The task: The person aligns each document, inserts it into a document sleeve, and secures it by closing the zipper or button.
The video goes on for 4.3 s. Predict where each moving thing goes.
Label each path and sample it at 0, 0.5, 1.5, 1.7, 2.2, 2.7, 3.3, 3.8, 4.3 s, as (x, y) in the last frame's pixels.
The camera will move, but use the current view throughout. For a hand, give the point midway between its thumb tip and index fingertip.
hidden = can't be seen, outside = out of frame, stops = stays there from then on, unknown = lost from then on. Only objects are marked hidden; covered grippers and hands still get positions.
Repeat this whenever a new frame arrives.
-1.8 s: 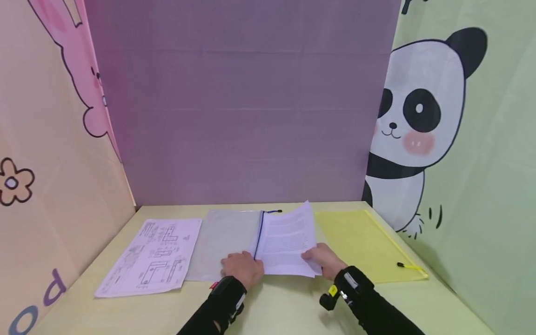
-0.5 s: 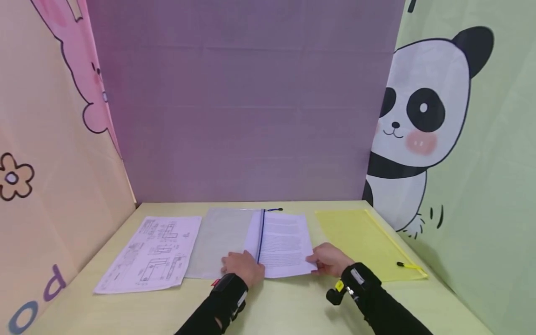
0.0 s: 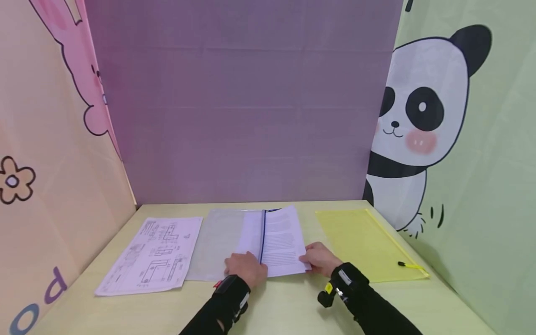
white printed text document: (271, 242) (270, 243) (257, 242) (257, 242) (258, 242) (251, 242) stops
right hand: (300, 258) (302, 263) (289, 262) (288, 263) (291, 267) (283, 267) (281, 269) (285, 263) (285, 255)

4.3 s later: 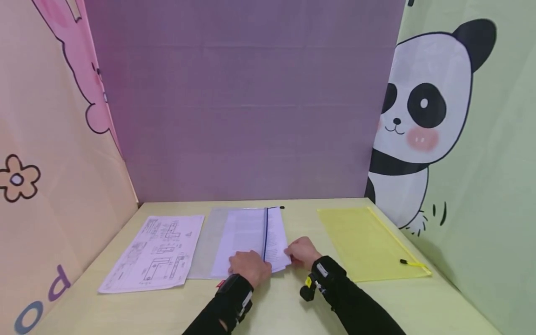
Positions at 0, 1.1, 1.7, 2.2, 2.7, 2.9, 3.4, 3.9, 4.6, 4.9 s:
clear document sleeve with blue zipper: (233, 241) (240, 242) (246, 244) stops
left hand: (260, 264) (269, 266) (276, 270) stops

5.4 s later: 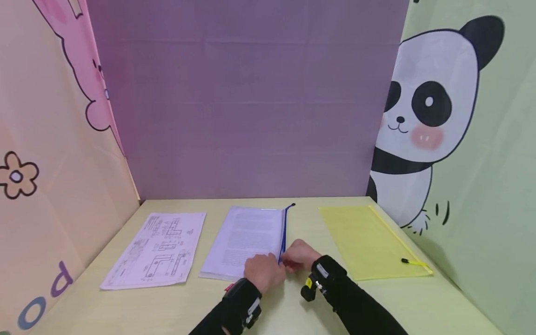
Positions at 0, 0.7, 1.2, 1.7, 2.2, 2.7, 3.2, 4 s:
white printed text document: (249, 241) (252, 240) (257, 240) (264, 244) stops
clear document sleeve with blue zipper: (248, 241) (251, 240) (257, 241) (264, 245) stops
left hand: (277, 265) (275, 274) (269, 276) (261, 279) (258, 275) stops
right hand: (285, 263) (294, 261) (302, 258) (318, 247) (334, 250) (333, 249) stops

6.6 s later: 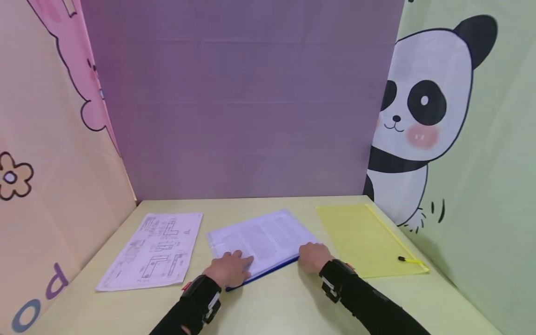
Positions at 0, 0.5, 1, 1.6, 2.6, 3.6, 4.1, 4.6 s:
white printed text document: (262, 243) (262, 243) (262, 242) (262, 242) (261, 242) (253, 254) stops
clear document sleeve with blue zipper: (262, 244) (261, 244) (262, 243) (262, 243) (261, 243) (253, 255) stops
left hand: (252, 267) (253, 268) (254, 267) (255, 267) (256, 267) (269, 278) stops
right hand: (307, 260) (306, 258) (304, 258) (298, 261) (289, 266) (294, 253) (294, 250) (296, 254)

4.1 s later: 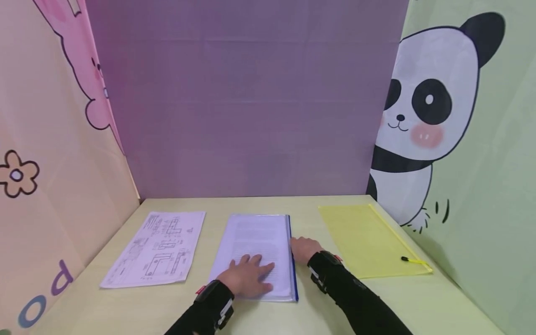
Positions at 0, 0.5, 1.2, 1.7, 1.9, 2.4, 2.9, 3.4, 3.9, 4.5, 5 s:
right hand: (296, 249) (298, 254) (296, 256) (296, 253) (295, 253) (296, 259) (296, 260) (298, 266) (297, 267) (299, 274) (300, 274)

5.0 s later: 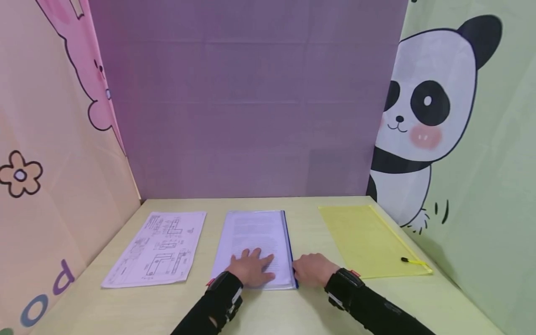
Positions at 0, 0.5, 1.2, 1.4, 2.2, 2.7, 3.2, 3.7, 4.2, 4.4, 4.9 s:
right hand: (300, 274) (301, 278) (303, 282) (303, 284) (305, 287) (305, 290) (306, 290) (301, 280) (287, 272) (281, 276) (269, 276)

